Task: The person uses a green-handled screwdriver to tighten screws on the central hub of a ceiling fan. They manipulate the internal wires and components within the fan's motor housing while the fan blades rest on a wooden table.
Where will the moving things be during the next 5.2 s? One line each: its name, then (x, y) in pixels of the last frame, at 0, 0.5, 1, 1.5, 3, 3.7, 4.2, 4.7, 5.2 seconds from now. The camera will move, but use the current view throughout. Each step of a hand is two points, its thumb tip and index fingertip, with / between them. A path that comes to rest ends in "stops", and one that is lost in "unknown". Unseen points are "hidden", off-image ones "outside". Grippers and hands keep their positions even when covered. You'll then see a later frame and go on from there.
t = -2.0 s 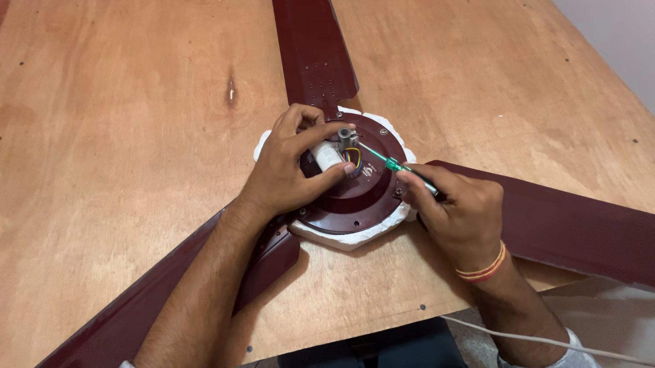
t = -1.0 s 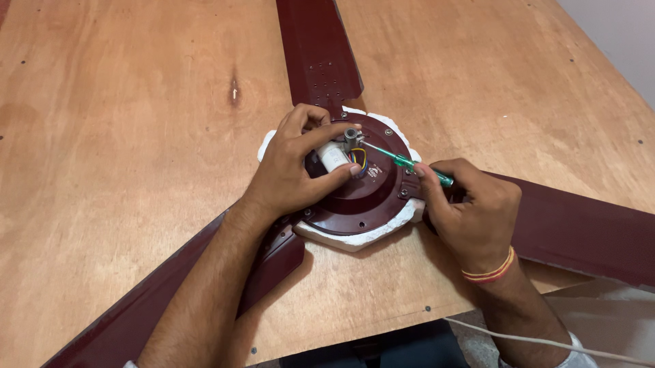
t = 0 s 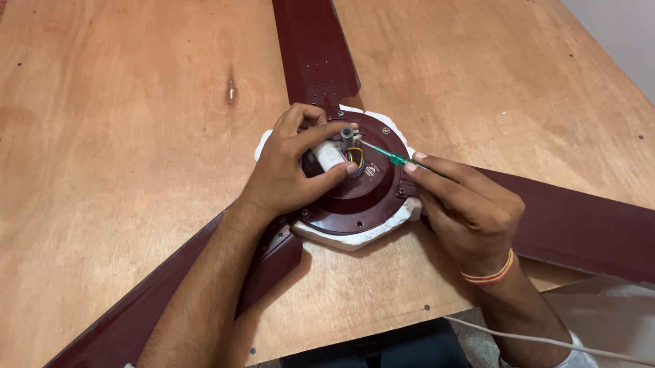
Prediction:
green-handled screwdriver: (401, 162) (399, 164) (400, 162) (400, 161) (391, 172) (393, 180) (405, 175) (391, 182) (391, 176)
right hand: (414, 179)/(412, 163) (416, 185)/(405, 171) (413, 179)/(410, 164) (412, 177)/(411, 157) (396, 185)/(394, 163) (389, 190)/(391, 165) (395, 183)/(400, 161) (387, 192)/(389, 167) (392, 190)/(391, 167)

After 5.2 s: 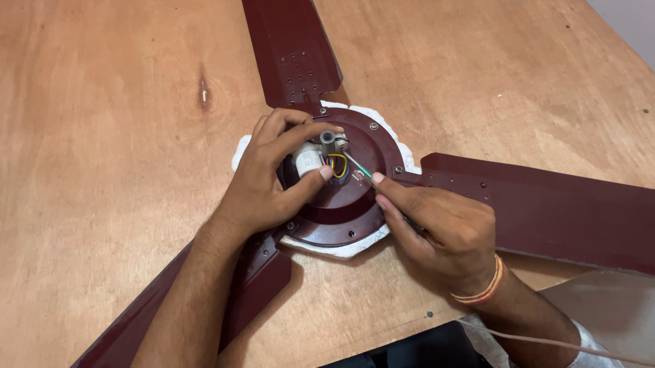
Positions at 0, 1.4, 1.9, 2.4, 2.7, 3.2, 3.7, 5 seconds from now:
green-handled screwdriver: (377, 183) (377, 181) (380, 175) (385, 176) (388, 172) (383, 182) (372, 165) (379, 178)
right hand: (379, 198)/(376, 174) (375, 198)/(373, 173) (387, 196)/(371, 176) (379, 180)/(379, 161) (385, 183)/(384, 155) (380, 193)/(377, 168) (391, 189)/(378, 164) (374, 180)/(378, 169)

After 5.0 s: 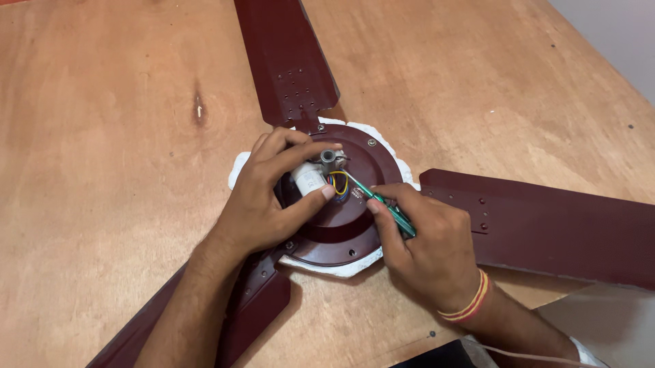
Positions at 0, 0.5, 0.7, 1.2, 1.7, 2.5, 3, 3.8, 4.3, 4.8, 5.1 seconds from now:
green-handled screwdriver: (377, 200) (380, 201) (379, 203) (384, 205) (394, 205) (383, 199) (386, 187) (389, 190) (380, 187) (378, 191) (384, 186)
left hand: (328, 194)/(332, 150) (327, 197)/(327, 151) (328, 198)/(329, 154) (324, 200)/(329, 153) (318, 194)/(314, 155) (317, 196)/(319, 149) (318, 198)/(320, 148) (322, 199)/(321, 148) (320, 196)/(322, 148) (322, 195)/(325, 149) (324, 197)/(330, 148)
right hand: (372, 202)/(375, 191) (385, 209)/(394, 197) (388, 201)/(388, 188) (385, 213)/(397, 198) (399, 216)/(403, 196) (394, 215)/(388, 193) (405, 204)/(394, 178) (396, 195)/(404, 205) (401, 207)/(389, 177) (394, 211)/(377, 177) (391, 187)/(378, 188)

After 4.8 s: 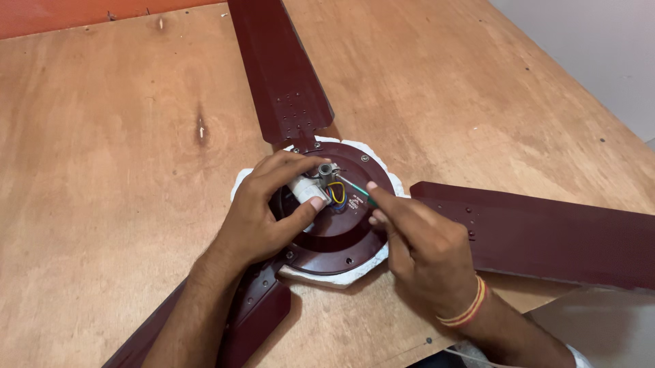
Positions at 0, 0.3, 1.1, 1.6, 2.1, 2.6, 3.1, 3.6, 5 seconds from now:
green-handled screwdriver: (372, 200) (378, 196) (396, 168) (383, 193) (361, 166) (324, 166) (340, 158) (334, 156) (332, 158)
white cylindrical capacitor with wires: (308, 192) (311, 194) (325, 206) (325, 203) (311, 204) (303, 209) (319, 207) (332, 205) (340, 200)
left hand: (321, 205)/(323, 163) (323, 207)/(328, 162) (320, 225)/(317, 164) (320, 224)/(322, 161) (321, 202)/(327, 162) (319, 207)/(322, 154) (321, 199)/(316, 164) (310, 184)/(321, 160) (314, 185)/(304, 177)
right hand: (388, 219)/(371, 187) (385, 197)/(373, 199) (396, 179)/(400, 162) (392, 202)/(396, 180) (369, 170)/(371, 121) (337, 156)/(328, 99) (355, 151)/(346, 101) (345, 160)/(333, 92) (338, 155)/(333, 132)

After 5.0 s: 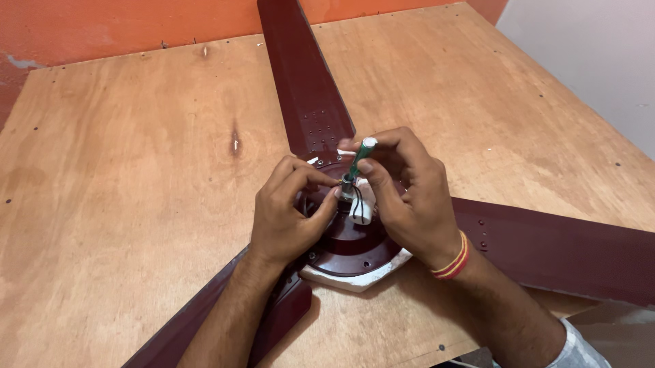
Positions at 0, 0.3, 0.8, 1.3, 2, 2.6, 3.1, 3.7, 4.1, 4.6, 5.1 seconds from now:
left hand: (338, 192)/(329, 184) (338, 191)/(329, 184) (338, 195)/(329, 187) (337, 196)/(330, 188) (337, 191)/(331, 182) (336, 187)/(332, 182) (311, 174)/(315, 171) (337, 190)/(332, 185) (338, 192)/(331, 186) (337, 195)/(330, 192) (339, 197)/(330, 194)
right hand: (361, 163)/(358, 142) (362, 169)/(355, 131) (355, 170)/(355, 139) (353, 167)/(363, 144) (363, 164)/(357, 130) (355, 162)/(355, 131) (364, 158)/(362, 123) (360, 161)/(362, 135) (365, 161)/(362, 131) (358, 162)/(364, 130) (365, 168)/(361, 142)

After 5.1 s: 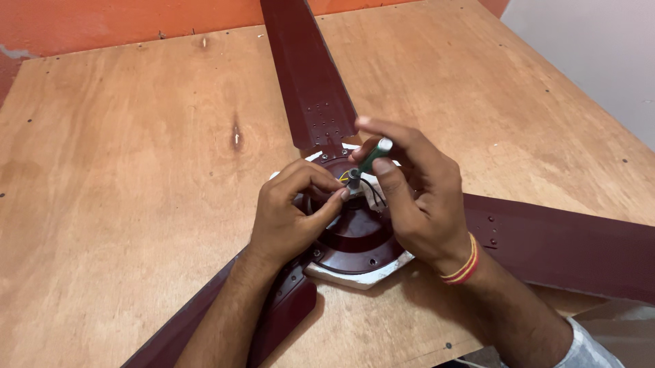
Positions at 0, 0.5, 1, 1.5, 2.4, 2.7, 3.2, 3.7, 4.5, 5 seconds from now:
green-handled screwdriver: (368, 164) (370, 159) (367, 159) (368, 157) (360, 152) (363, 150) (360, 149) (360, 152) (413, 184) (411, 213)
left hand: (344, 193)/(335, 190) (349, 197)/(338, 192) (342, 185)/(336, 177) (341, 183)/(336, 176) (341, 183)/(337, 175) (339, 183)/(340, 162) (341, 194)/(345, 172) (348, 204)/(346, 171) (363, 218)/(352, 164) (360, 216)/(347, 175)
right hand: (374, 163)/(370, 136) (370, 161)/(374, 126) (376, 151)/(371, 118) (376, 153)/(369, 120) (363, 146)/(357, 107) (346, 152)/(363, 126) (348, 150)/(361, 123) (351, 155)/(342, 126) (404, 182)/(438, 161) (418, 224)/(420, 213)

